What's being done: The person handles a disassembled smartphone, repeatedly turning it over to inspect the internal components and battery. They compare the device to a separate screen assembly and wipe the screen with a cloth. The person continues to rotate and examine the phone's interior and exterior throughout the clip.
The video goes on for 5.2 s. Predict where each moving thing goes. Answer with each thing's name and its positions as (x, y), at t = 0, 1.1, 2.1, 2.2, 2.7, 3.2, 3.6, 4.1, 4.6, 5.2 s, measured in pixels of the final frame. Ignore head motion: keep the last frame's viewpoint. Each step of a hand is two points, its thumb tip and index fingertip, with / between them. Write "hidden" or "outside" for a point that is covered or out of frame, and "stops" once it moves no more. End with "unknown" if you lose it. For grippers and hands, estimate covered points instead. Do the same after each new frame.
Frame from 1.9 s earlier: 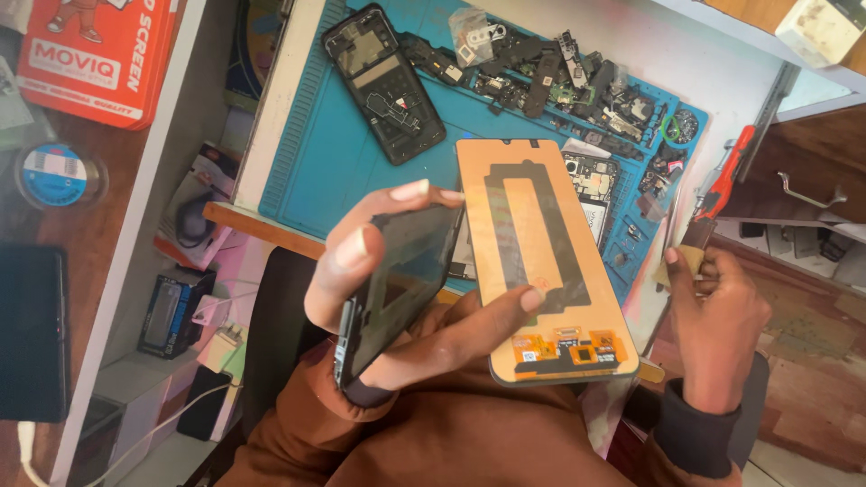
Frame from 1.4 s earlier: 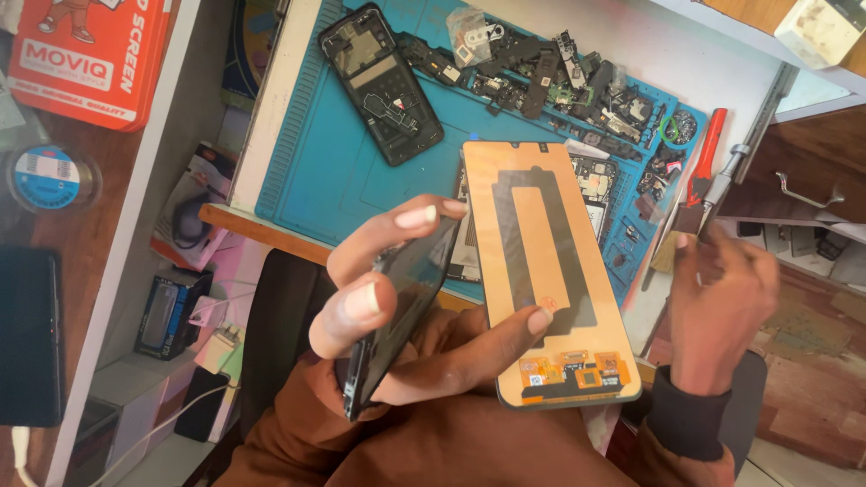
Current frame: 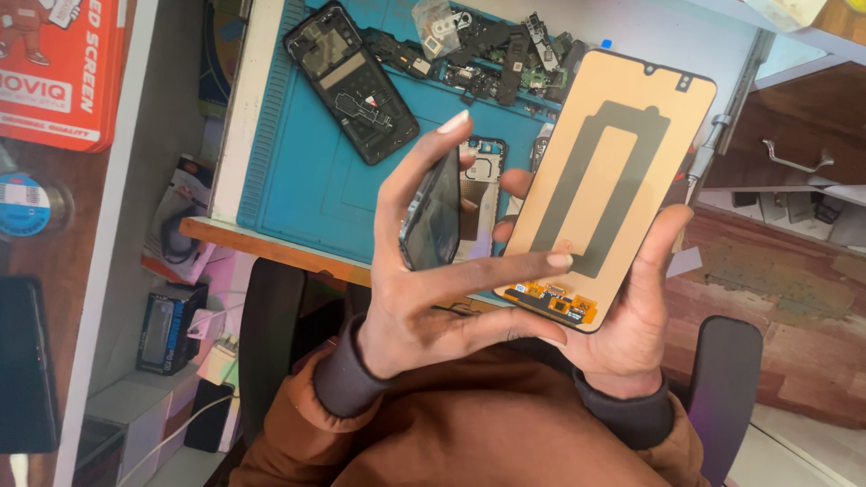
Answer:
disassembled smartphone body with battery: (433, 210) (429, 219) (398, 208) (396, 209) (393, 216) (433, 214) (437, 213) (450, 213) (456, 211) (462, 206)
replacement screen with copper-colored back: (606, 189) (624, 177) (680, 183) (677, 183) (627, 198) (513, 201) (502, 202) (516, 203) (509, 203) (501, 201)
left hand: (555, 333)/(549, 256) (547, 340)/(539, 292) (284, 175)/(316, 95) (286, 174)/(315, 101) (299, 201)/(339, 122) (402, 228)/(383, 94) (417, 208)/(408, 90) (435, 206)/(424, 97) (454, 200)/(429, 109) (471, 202)/(438, 101)
right hand: (698, 219)/(572, 153) (734, 230)/(572, 172) (782, 237)/(636, 179) (776, 230)/(642, 170) (648, 281)/(616, 163) (503, 271)/(513, 170) (489, 278)/(498, 177) (514, 274)/(510, 176) (502, 279)/(508, 178) (491, 276)/(504, 180)

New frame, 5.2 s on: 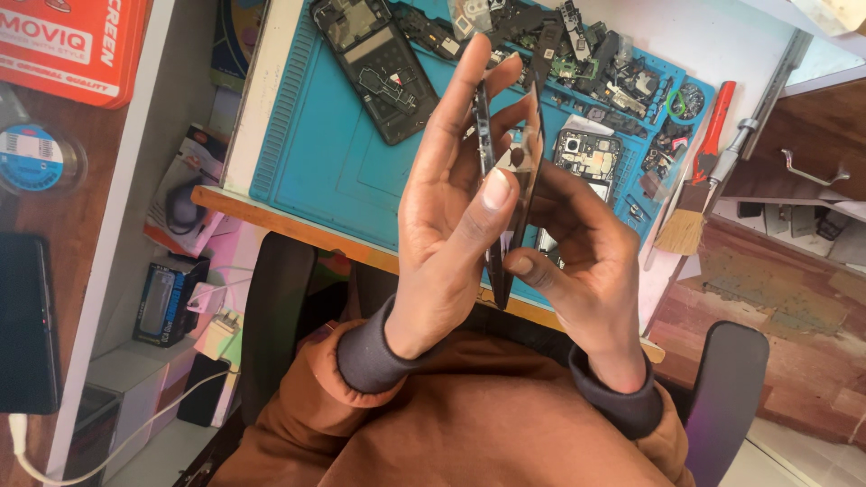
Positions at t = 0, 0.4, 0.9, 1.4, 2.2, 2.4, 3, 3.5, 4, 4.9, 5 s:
disassembled smartphone body with battery: (490, 187) (495, 181) (494, 170) (474, 169) (467, 187) (495, 165) (497, 184) (471, 164) (463, 160) stops
replacement screen with copper-colored back: (525, 187) (533, 185) (507, 170) (488, 177) (478, 190) hidden hidden hidden hidden hidden hidden
left hand: (503, 183)/(472, 74) (514, 184)/(477, 70) (496, 242)/(483, 73) (450, 235)/(489, 53) (410, 197)/(480, 57) (480, 136)/(464, 50) (442, 142)/(496, 127) (417, 128)/(461, 78) (411, 126)/(456, 79) (406, 130)/(447, 76) (406, 127)/(448, 74)
right hand: (510, 264)/(528, 165) (519, 260)/(526, 166) (486, 288)/(517, 162) (463, 286)/(504, 169) (439, 287)/(474, 176) (490, 231)/(511, 159) (538, 201)/(537, 130) (498, 245)/(514, 141) (486, 238)/(511, 149) (484, 242)/(522, 157) (489, 242)/(528, 151)

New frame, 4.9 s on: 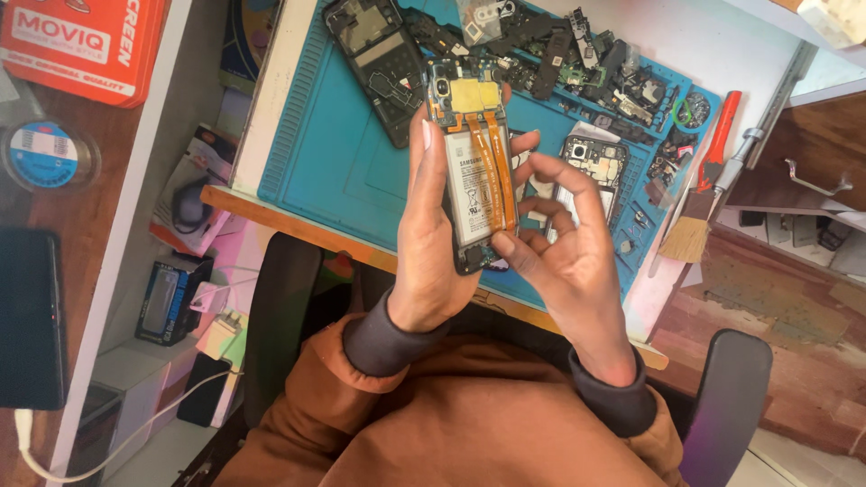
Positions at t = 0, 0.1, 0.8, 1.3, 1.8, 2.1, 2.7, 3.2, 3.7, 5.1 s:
disassembled smartphone body with battery: (472, 166) (470, 167) (472, 164) (472, 163) (470, 166) (482, 168) (530, 208) (541, 208) (549, 208) (487, 175)
left hand: (421, 138)/(460, 87) (422, 135)/(461, 84) (422, 135)/(459, 83) (422, 132)/(464, 87) (427, 139)/(464, 93) (424, 144)/(470, 87) (491, 209)/(523, 125) (504, 228)/(509, 124) (506, 241)/(535, 143) (524, 236)/(467, 96)
right hand: (493, 246)/(531, 165) (498, 247)/(536, 158) (508, 240)/(516, 177) (505, 242)/(517, 178) (500, 243)/(512, 177) (540, 220)/(554, 146) (551, 197)/(577, 120) (536, 210)/(579, 123) (540, 224)/(587, 126) (531, 222)/(544, 184)

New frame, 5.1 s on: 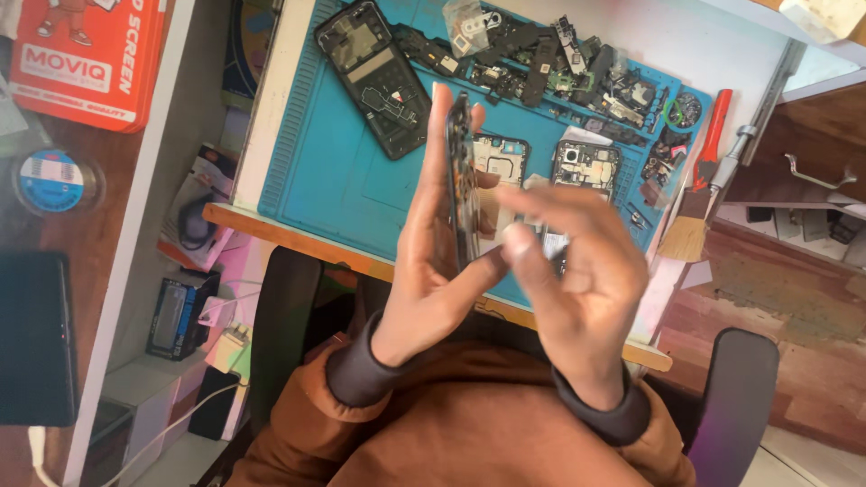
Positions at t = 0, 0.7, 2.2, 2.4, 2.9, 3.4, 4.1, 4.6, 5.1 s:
disassembled smartphone body with battery: (463, 187) (486, 204) (490, 212) stops
left hand: (502, 244)/(439, 113) (520, 243)/(483, 141) (518, 254)/(504, 162) (520, 254)/(505, 163) (521, 257)/(513, 164) (524, 254)/(512, 159) stops
right hand: (509, 230)/(519, 193) (507, 255)/(518, 222) (512, 260)/(528, 238) (516, 260)/(530, 234) (518, 259)/(536, 238) (514, 255)/(534, 239) stops

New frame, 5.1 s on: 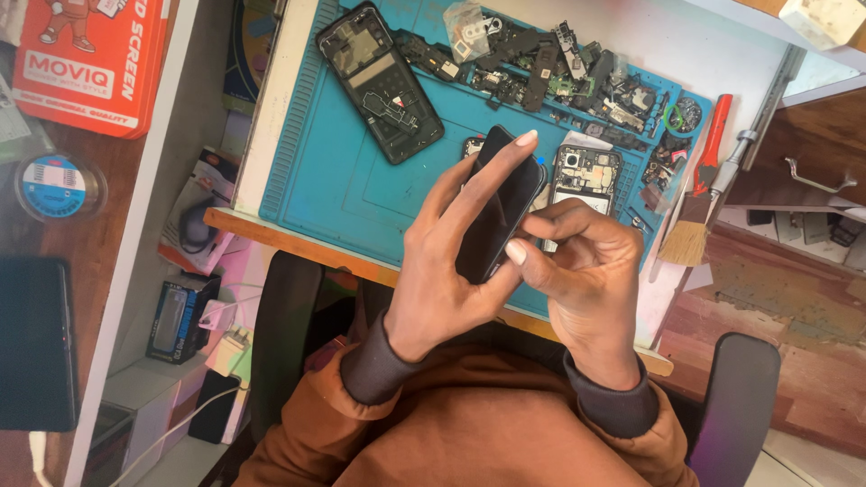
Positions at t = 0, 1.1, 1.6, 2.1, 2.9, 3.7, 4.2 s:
disassembled smartphone body with battery: (499, 207) (499, 207) (499, 207) (500, 209) (492, 202) (510, 182) (504, 188)
left hand: (529, 248)/(518, 157) (527, 250)/(519, 158) (531, 265)/(450, 122) (526, 267)/(448, 118) (506, 251)/(501, 117) (479, 177)/(473, 149) (474, 167)/(474, 150)
right hand: (514, 253)/(536, 237) (515, 253)/(535, 234) (543, 231)/(550, 205) (553, 220)/(552, 189) (547, 204)/(551, 182) (502, 220)/(516, 177) (496, 228)/(515, 182)

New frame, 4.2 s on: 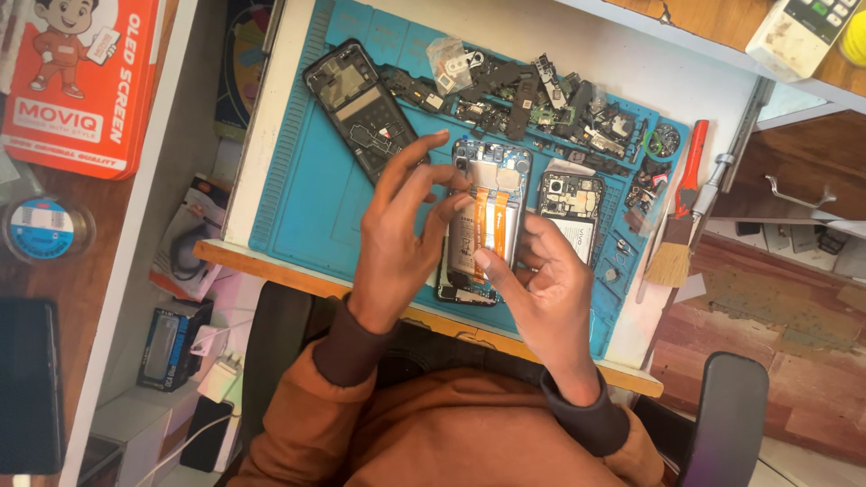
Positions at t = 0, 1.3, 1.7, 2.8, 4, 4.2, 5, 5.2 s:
disassembled smartphone body with battery: (486, 216) (513, 194) (512, 194) (530, 187) (562, 185) (561, 189) (519, 232) (493, 240)
left hand: (457, 197)/(455, 182) (482, 271)/(487, 250) (478, 271)/(484, 249) (485, 270)/(475, 247) (499, 259)/(457, 223) (495, 259)/(456, 216) (418, 213)/(463, 162) (421, 202)/(476, 156)
right hand: (480, 255)/(497, 210) (513, 238)/(527, 191) (510, 239)/(525, 190) (547, 224)/(549, 187) (552, 232)/(576, 186) (557, 230)/(578, 183) (489, 267)/(517, 186) (452, 277)/(493, 191)

